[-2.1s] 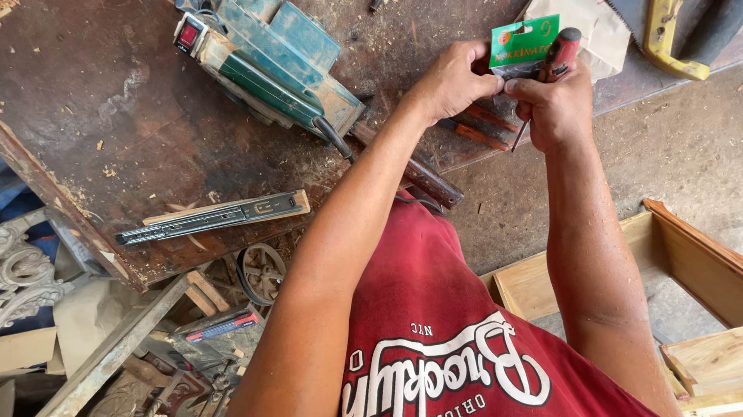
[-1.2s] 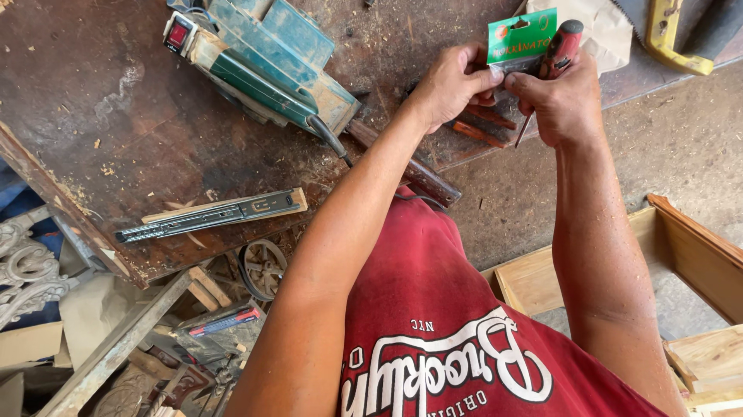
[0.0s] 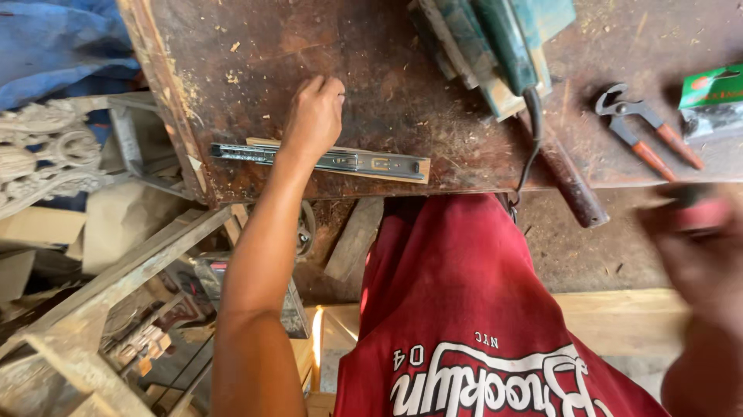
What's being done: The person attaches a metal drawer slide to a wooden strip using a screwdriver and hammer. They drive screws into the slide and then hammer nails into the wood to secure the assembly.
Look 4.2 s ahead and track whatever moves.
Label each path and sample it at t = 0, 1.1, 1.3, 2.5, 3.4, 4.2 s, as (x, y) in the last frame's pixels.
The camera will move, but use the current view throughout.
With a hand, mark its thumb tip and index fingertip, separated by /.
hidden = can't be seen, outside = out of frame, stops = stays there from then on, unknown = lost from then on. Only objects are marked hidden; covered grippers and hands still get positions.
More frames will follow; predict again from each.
red-handled screwdriver: hidden (383, 89) (376, 119) (467, 165) (464, 166) (416, 197)
metal drawer slide: (323, 160) (283, 148) (289, 146) (305, 146) (306, 156) (289, 159)
wooden strip: (339, 155) (309, 144) (310, 139) (343, 137) (345, 146) (324, 149)
left hand: (343, 90)/(342, 87) (380, 191)/(380, 158) (381, 185)/(380, 153) (387, 170)/(385, 136) (387, 170)/(383, 134) (380, 204)/(382, 199)

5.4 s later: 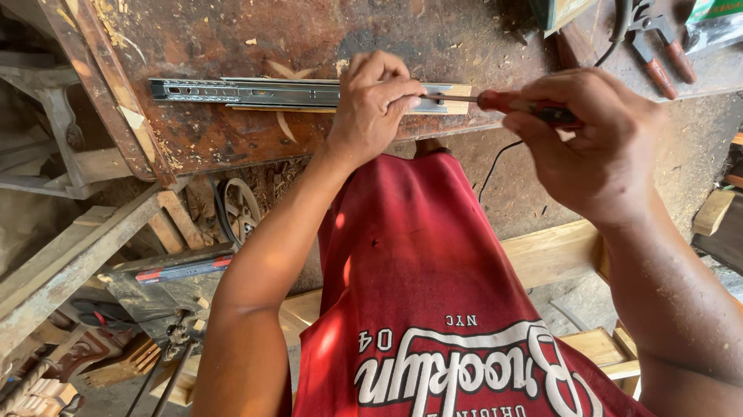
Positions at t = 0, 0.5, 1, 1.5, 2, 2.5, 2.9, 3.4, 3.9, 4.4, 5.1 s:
red-handled screwdriver: (511, 104) (460, 95) (443, 91) (438, 89) (426, 94) (444, 96) (465, 72) hidden hidden hidden (464, 77)
metal drawer slide: (300, 94) (300, 88) (296, 88) (294, 88) (288, 89) (296, 82) (297, 67) (268, 58) (272, 41) (303, 47) (299, 63)
wooden strip: (339, 98) (342, 95) (336, 96) (334, 98) (330, 99) (337, 95) (340, 81) (309, 71) (314, 62) (322, 67) (344, 80)
left hand: (419, 102)/(423, 95) (417, 93)/(425, 89) (413, 91)/(421, 88) (410, 87)/(419, 88) (410, 106)/(414, 68) (423, 104)/(423, 71) (426, 99)/(427, 69) (408, 75)/(408, 43) (415, 68)/(420, 27) (412, 66)/(418, 42) (427, 80)/(426, 49)
right hand: (513, 112)/(530, 103) (453, 111)/(461, 97) (442, 110)/(447, 89) (440, 106)/(445, 90) (429, 115)/(432, 94) (447, 111)/(462, 100) (457, 98)/(486, 90) (438, 87)/(452, 70) (431, 94)/(450, 48) (430, 98)/(436, 62) (479, 85)/(498, 74)

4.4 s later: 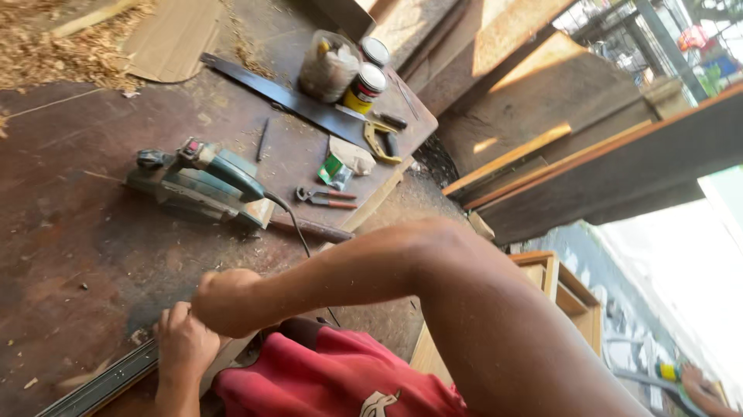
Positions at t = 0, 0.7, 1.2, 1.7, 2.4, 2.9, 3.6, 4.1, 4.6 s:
red-handled screwdriver: hidden (243, 307) (238, 299) (233, 292) (226, 313) (222, 298) (218, 283) (213, 297) (199, 327)
metal drawer slide: (104, 385) (114, 393) outside (114, 386) (119, 386) (115, 387) (115, 377) (110, 384) (111, 385)
wooden strip: (130, 385) (167, 370) (141, 394) (164, 364) (167, 363) (166, 361) (167, 352) (163, 357) (164, 359)
left hand: (212, 325)/(205, 310) (227, 325)/(212, 310) (227, 323)/(214, 305) (229, 321)/(215, 307) (216, 318)/(214, 312) (218, 317)/(215, 310) (216, 314)/(215, 309) stops
right hand: (233, 334)/(221, 312) (254, 304)/(261, 290) (230, 327)/(226, 311) (238, 295)/(247, 278) (231, 311)/(215, 301) (238, 303)/(248, 283) (231, 287)/(229, 279) (208, 293)/(216, 276) (202, 330)/(201, 319)

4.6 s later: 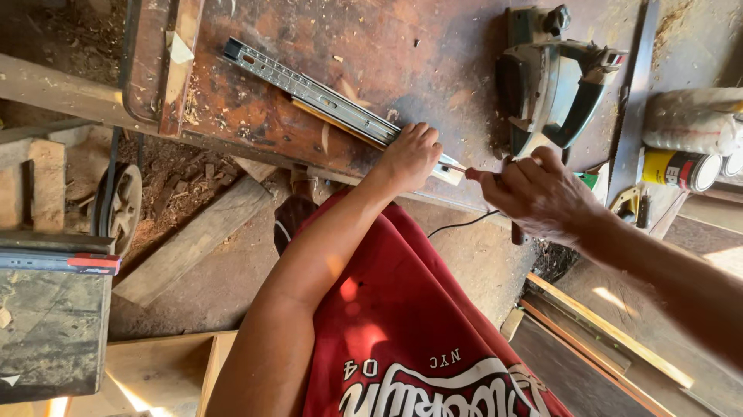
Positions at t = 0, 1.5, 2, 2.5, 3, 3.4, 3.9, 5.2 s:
red-handled screwdriver: (477, 175) (487, 161) (482, 171) (473, 172) (466, 166) (473, 185) (467, 188) (468, 168)
metal drawer slide: (337, 107) (333, 101) (336, 108) (333, 112) (328, 109) (334, 119) (333, 131) (329, 120)
wooden strip: (371, 138) (371, 134) (374, 141) (370, 142) (366, 137) (370, 148) (368, 157) (367, 146)
right hand: (482, 180)/(479, 171) (499, 172)/(502, 182) (482, 169)/(489, 175) (472, 173)/(482, 160) (469, 190)/(471, 169) (476, 187)/(481, 181) (479, 181)/(479, 165) (473, 181)/(475, 177)

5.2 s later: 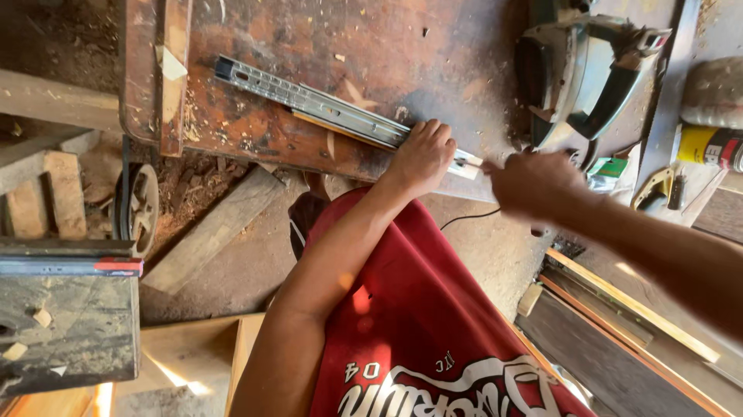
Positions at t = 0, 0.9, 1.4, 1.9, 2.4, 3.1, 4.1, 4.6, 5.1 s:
red-handled screwdriver: (490, 168) (488, 172) (517, 215) (543, 233) (617, 266) (602, 264) (594, 289) (599, 279) (504, 206)
metal drawer slide: (340, 115) (335, 113) (379, 133) (430, 190) (529, 210) (478, 256) (493, 271) (490, 262) (303, 181)
wooden strip: (381, 141) (373, 138) (425, 150) (466, 203) (563, 229) (545, 267) (550, 283) (545, 268) (385, 204)
left hand: (446, 154)/(444, 150) (442, 157)/(441, 149) (427, 164)/(444, 146) (460, 212)/(483, 203) (526, 269)/(575, 284) (483, 333)/(508, 282) (470, 318)/(492, 255) (440, 271)/(443, 235) (362, 201)/(334, 151)
right hand: (494, 182)/(498, 176) (498, 177)/(491, 177) (494, 224)/(510, 217) (515, 247)/(536, 255) (581, 291)/(589, 292) (568, 272)/(574, 282) (573, 295)/(571, 300) (573, 284)/(572, 283) (483, 222)/(489, 224)

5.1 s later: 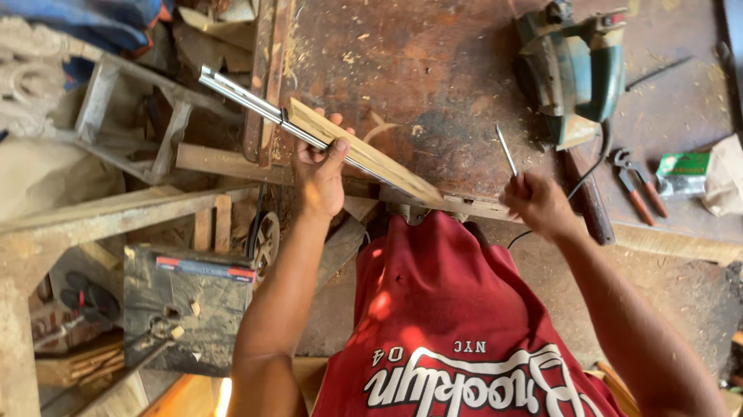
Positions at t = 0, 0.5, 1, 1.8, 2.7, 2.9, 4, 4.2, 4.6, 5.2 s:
red-handled screwdriver: (515, 176) (427, 35) (438, 65) (505, 182) (503, 196) stops
metal drawer slide: (304, 134) (270, 151) (326, 150) (393, 145) (380, 138) (379, 140) (384, 140) (381, 141) stops
wooden strip: (366, 154) (302, 184) (292, 157) (361, 129) (374, 127) stops
left hand: (343, 146)/(325, 120) (311, 186)/(294, 163) (348, 156)/(344, 135) (404, 164)/(415, 152) (421, 163)/(428, 153) (424, 159)/(430, 152) (428, 163)/(441, 158) (422, 162)/(434, 159) (408, 161)/(418, 157) (408, 162)/(416, 152)
right hand: (499, 195)/(508, 198) (429, 55)/(437, 47) (438, 86)/(446, 86) (499, 195)/(499, 193) (492, 208)/(502, 216) (491, 211)/(495, 215) stops

